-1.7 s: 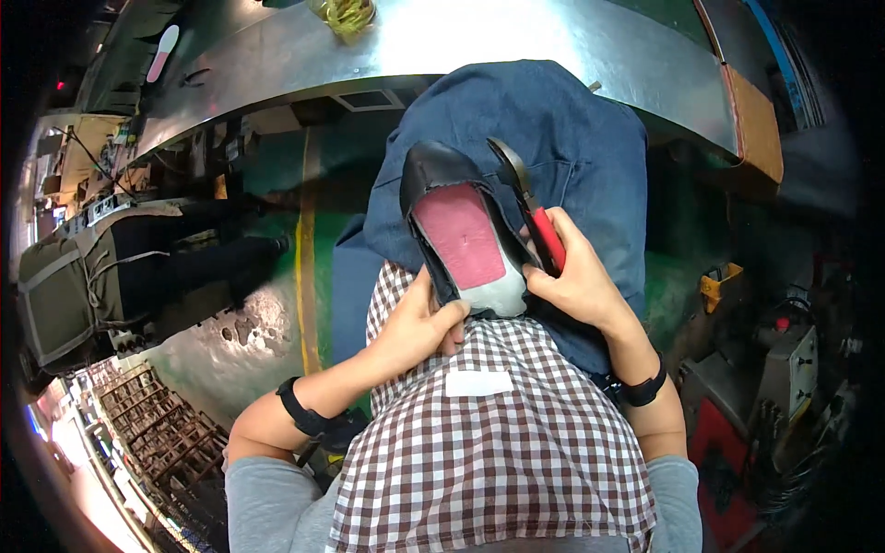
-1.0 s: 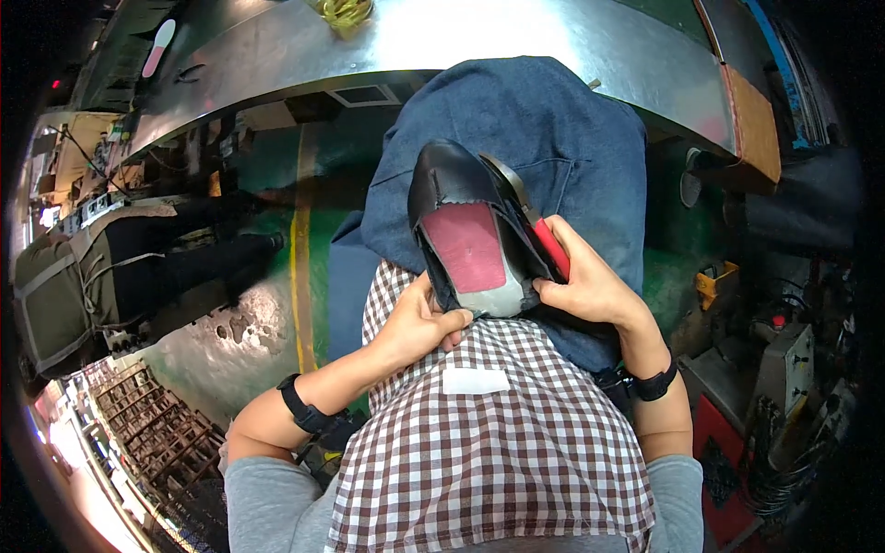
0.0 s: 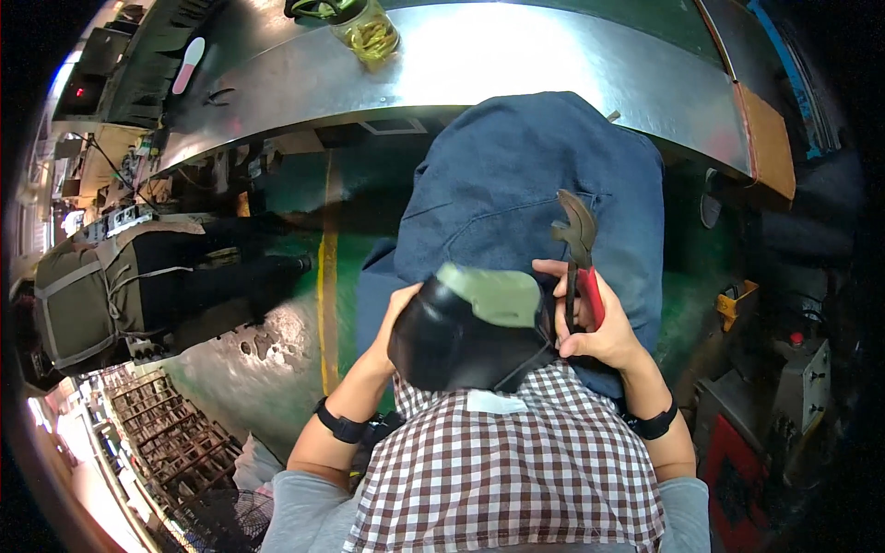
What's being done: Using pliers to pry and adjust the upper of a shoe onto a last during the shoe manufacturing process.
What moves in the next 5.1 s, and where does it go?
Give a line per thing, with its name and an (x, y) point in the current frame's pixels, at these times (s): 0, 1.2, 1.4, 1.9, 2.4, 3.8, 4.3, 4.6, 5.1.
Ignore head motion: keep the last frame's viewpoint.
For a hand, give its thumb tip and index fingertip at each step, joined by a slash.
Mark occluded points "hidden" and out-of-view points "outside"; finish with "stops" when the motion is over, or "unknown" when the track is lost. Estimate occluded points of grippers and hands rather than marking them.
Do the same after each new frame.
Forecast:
red-handled lasting pliers: (581, 263) (604, 216) (670, 148) (795, 104) (786, 141) (636, 129) (677, 118) (604, 189) (594, 162)
black shoe on last with pink insole: (473, 329) (552, 239) (618, 208) (769, 126) (765, 119) stops
black shoe on last with pink insole: hidden outside outside outside outside (236, 56) (334, 246) (553, 257) (546, 253)
left hand: (447, 314)/(456, 285) (505, 244)/(498, 210) (522, 256)/(514, 189) (504, 151)/(498, 113) (314, 22)/(303, 4) (215, 96)/(237, 89) (280, 256)/(312, 170) (550, 223)/(539, 160) (507, 246)/(513, 153)
right hand: (557, 356)/(555, 286) (579, 263)/(592, 232) (645, 217)/(653, 173) (796, 134)/(800, 119) (780, 139)/(790, 139) (612, 151)/(636, 124) (656, 159)/(653, 133) (565, 253)/(610, 208) (577, 215)/(602, 184)

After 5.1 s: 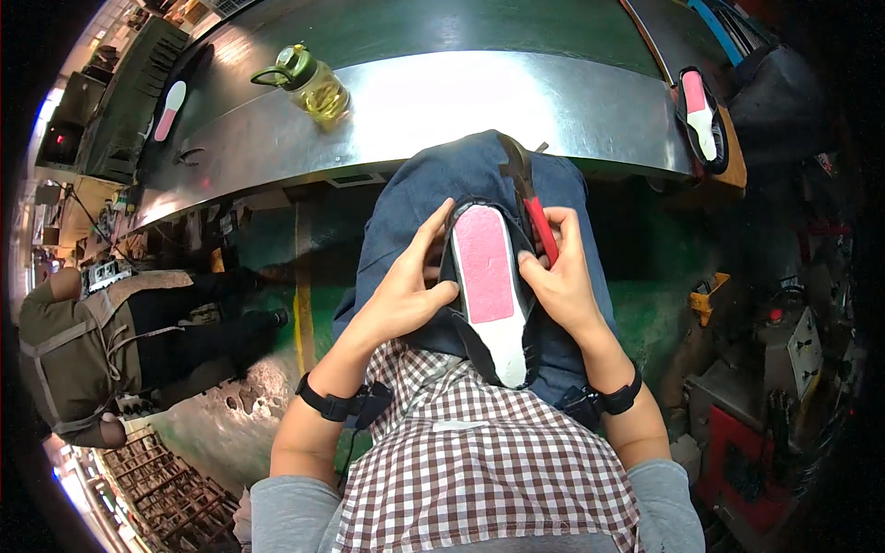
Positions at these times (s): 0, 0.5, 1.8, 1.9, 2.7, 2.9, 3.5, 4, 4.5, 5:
red-handled lasting pliers: (528, 198) (513, 145) (554, 270) (553, 271) (570, 275) (556, 290) (577, 388) (537, 365) (523, 322) (528, 319)
black shoe on last with pink insole: (489, 288) (496, 285) (492, 289) (493, 290) (510, 295) (504, 290) (515, 325) (515, 322) (494, 305) (483, 296)
left hand: (456, 286)/(453, 202) (460, 209)/(453, 199) (474, 201)/(468, 197) (477, 203)/(470, 202) (526, 265)/(490, 190) (523, 288)/(462, 194) (529, 352)/(461, 258) (523, 346)/(467, 261) (509, 316)/(447, 221) (489, 295)/(439, 219)
right hand: (518, 249)/(538, 217) (504, 197)/(521, 166) (581, 357)/(560, 318) (580, 358)/(557, 319) (567, 324)/(567, 316) (552, 337)/(553, 334) (532, 385)/(537, 360) (517, 373)/(530, 348) (511, 345)/(512, 321) (533, 358)/(521, 336)

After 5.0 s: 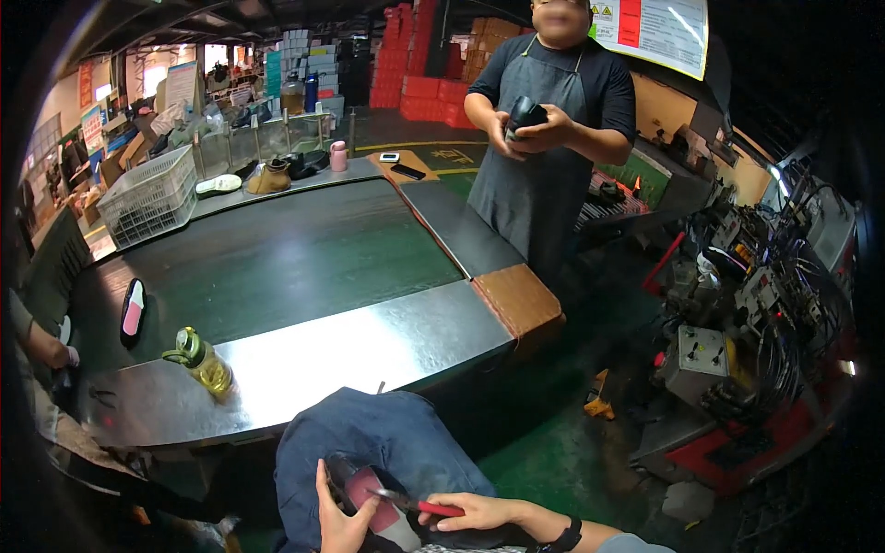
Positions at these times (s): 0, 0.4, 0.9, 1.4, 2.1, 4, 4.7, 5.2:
red-handled lasting pliers: (419, 506) (421, 470) (391, 477) (379, 487) (383, 481) (374, 446) (399, 473) (400, 473)
black shoe on last with pink insole: (371, 500) (372, 502) (370, 501) (354, 508) (357, 507) (353, 477) (369, 488) (369, 488)
left hand: (379, 500)/(323, 460) (385, 524)/(335, 485) (379, 534)/(348, 506) (367, 539)/(358, 522) (369, 543)/(364, 527) unknown
right hand: (437, 529)/(422, 519) (415, 503)/(421, 489) (395, 505)/(406, 487) (390, 515)/(395, 502) (389, 513)/(395, 501) (399, 505)/(405, 492) stops

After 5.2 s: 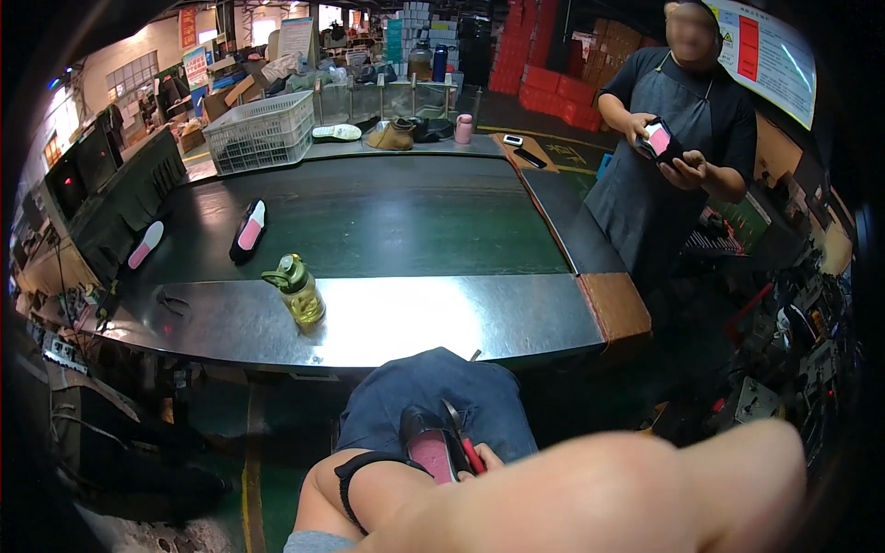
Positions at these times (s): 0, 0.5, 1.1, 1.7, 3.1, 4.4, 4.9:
red-handled lasting pliers: (466, 442) (465, 439) (464, 439) (464, 439) (597, 325) (542, 385) (496, 406)
black shoe on last with pink insole: (431, 449) (431, 450) (431, 454) (431, 449) (590, 340) (630, 275) (630, 275)
right hand: (457, 474)/(465, 463) (457, 474)/(465, 463) (457, 474)/(465, 462) (457, 473)/(465, 463) (577, 363)/(589, 351) (528, 415)/(533, 402) (485, 433)/(487, 426)

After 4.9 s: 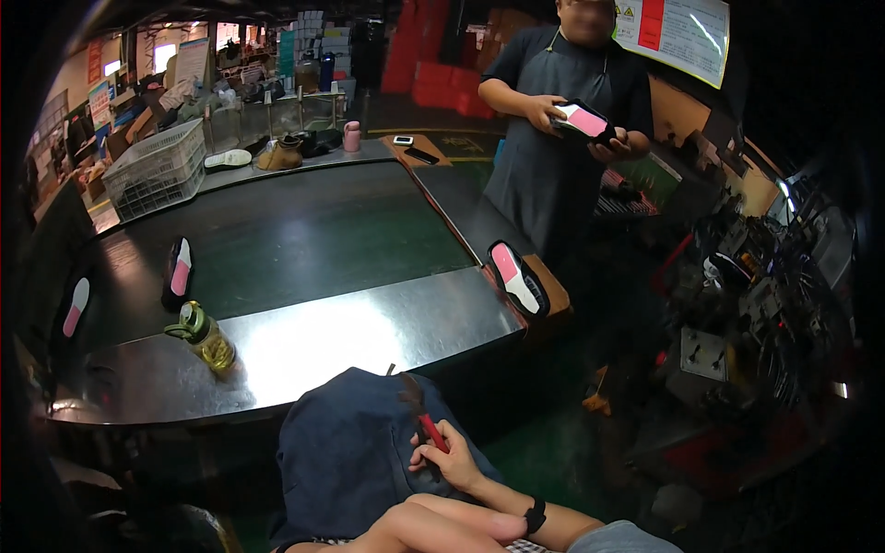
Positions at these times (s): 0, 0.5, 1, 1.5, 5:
red-handled lasting pliers: (423, 418) (425, 415) (421, 396) (424, 414) (419, 415)
left hand: outside outside (464, 519)/(453, 540) (637, 457)/(606, 450) unknown

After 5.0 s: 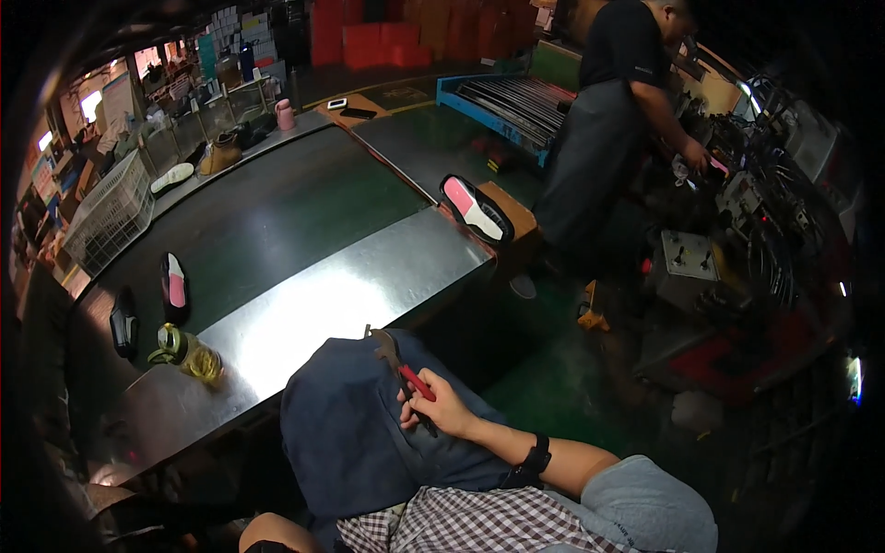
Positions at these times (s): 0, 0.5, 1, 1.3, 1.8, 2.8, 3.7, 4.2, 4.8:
red-handled lasting pliers: (402, 371) (419, 358) (423, 361) (437, 369) (419, 360) (369, 380) (347, 362) (326, 378) (332, 353)
black shoe on last with pink insole: (174, 286) (174, 286) (174, 286) (178, 284) (199, 272) (376, 460) (356, 458) (351, 457) (360, 451)
right hand: (409, 400)/(410, 392) (425, 391)/(422, 383) (430, 389)/(429, 382) (435, 394)/(441, 389) (422, 385)/(422, 381) (374, 432)/(383, 405) (360, 394)/(356, 384) (351, 391)/(351, 378) (353, 379)/(357, 368)

